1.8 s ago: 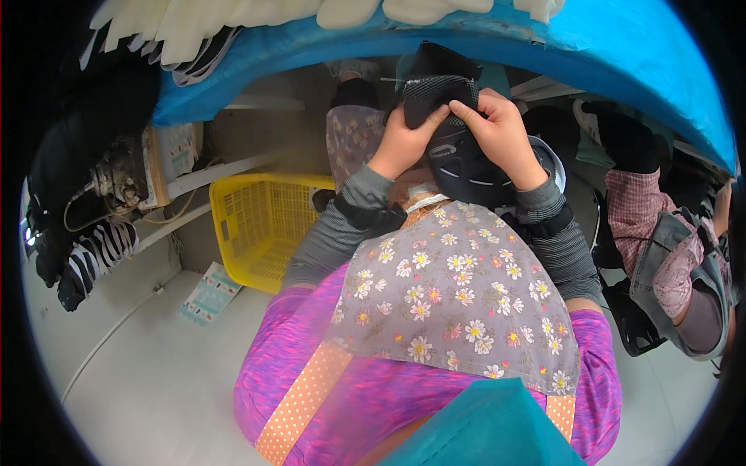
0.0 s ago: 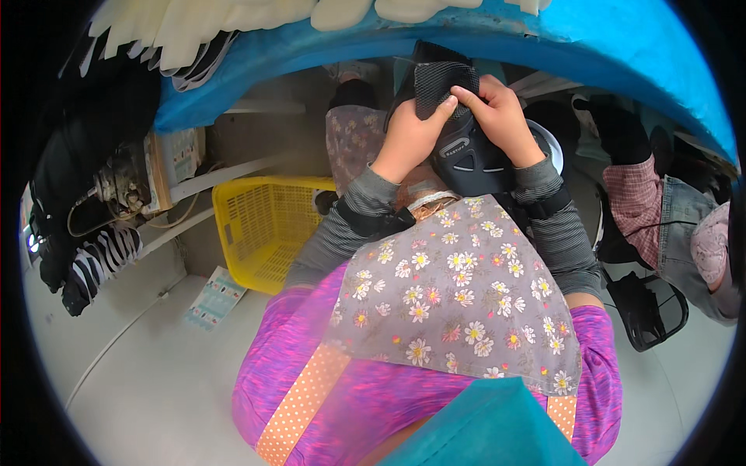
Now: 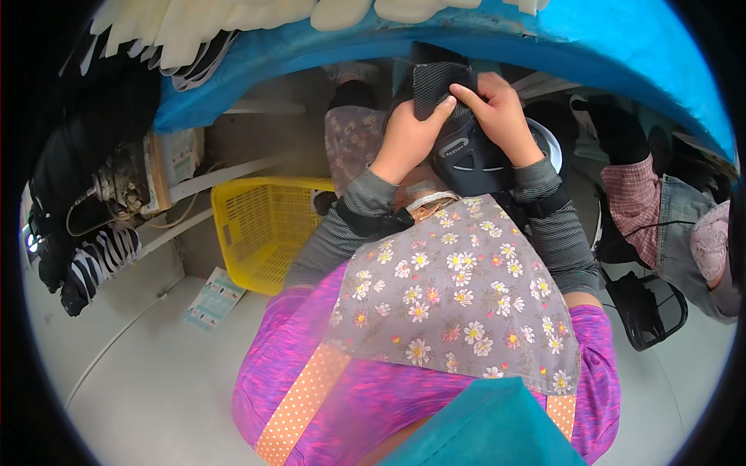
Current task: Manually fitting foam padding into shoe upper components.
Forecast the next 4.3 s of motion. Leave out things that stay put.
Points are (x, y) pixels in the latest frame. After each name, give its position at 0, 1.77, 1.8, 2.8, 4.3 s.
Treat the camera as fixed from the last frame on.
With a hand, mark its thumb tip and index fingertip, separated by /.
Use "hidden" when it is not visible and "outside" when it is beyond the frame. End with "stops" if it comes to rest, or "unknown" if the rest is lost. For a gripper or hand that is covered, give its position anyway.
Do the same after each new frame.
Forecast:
black shoe upper with grey trim: (464, 130) (459, 121) (460, 120) (448, 115) (450, 123)
left hand: (452, 102)/(448, 107) (388, 70)/(379, 79) (392, 63)/(381, 74) (417, 65)/(412, 67) (419, 80)/(419, 79)
right hand: (460, 89)/(477, 93) (489, 147)/(462, 125) (492, 145)/(465, 121) (473, 149)/(452, 123) (466, 159)/(449, 133)

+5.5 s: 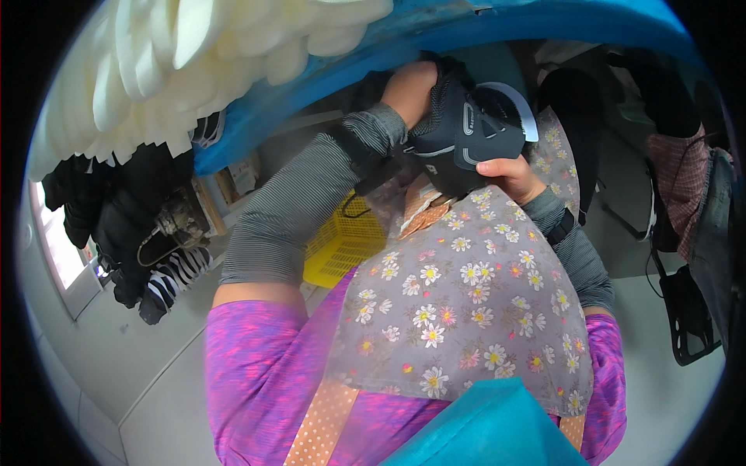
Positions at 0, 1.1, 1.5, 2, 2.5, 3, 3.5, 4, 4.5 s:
black shoe upper with grey trim: (462, 132) (463, 124) (464, 121) (463, 118) (437, 113) (436, 109) (441, 120) (453, 124) (451, 125)
left hand: (427, 88)/(433, 79) (430, 81)/(434, 77) (425, 83)/(428, 76) (424, 78)/(425, 76) (380, 74)/(381, 73) (345, 106)/(351, 110) (383, 85)/(375, 99) (422, 66)/(415, 71) (415, 62)/(404, 80)
right hand: (481, 167)/(462, 140) (484, 160)/(459, 130) (487, 158)/(463, 126) (508, 135)/(472, 124) (473, 145)/(463, 125) (474, 136)/(460, 119) (489, 137)/(469, 114) (475, 138)/(462, 122) (472, 146)/(459, 124)

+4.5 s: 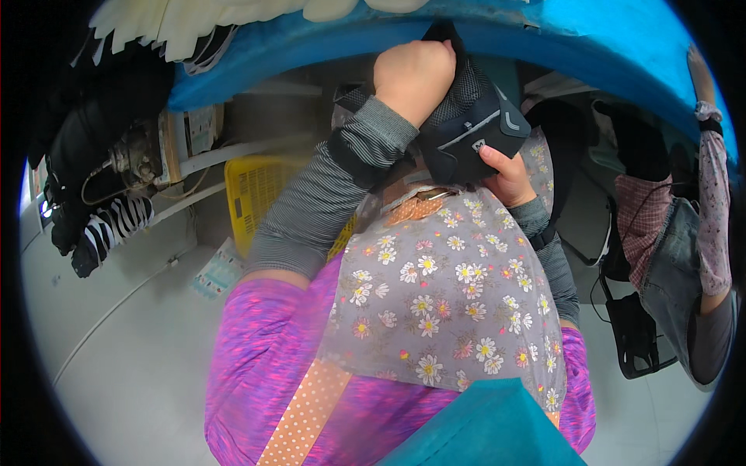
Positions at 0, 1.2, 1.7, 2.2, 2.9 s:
left hand: (453, 53)/(432, 65) (445, 65)/(429, 79) (447, 58)/(432, 71) (450, 65)/(435, 76) (421, 55)/(428, 73)
right hand: (483, 144)/(471, 122) (480, 147)/(462, 132) (482, 143)/(464, 131) (485, 146)/(466, 128) (469, 165)/(470, 130)

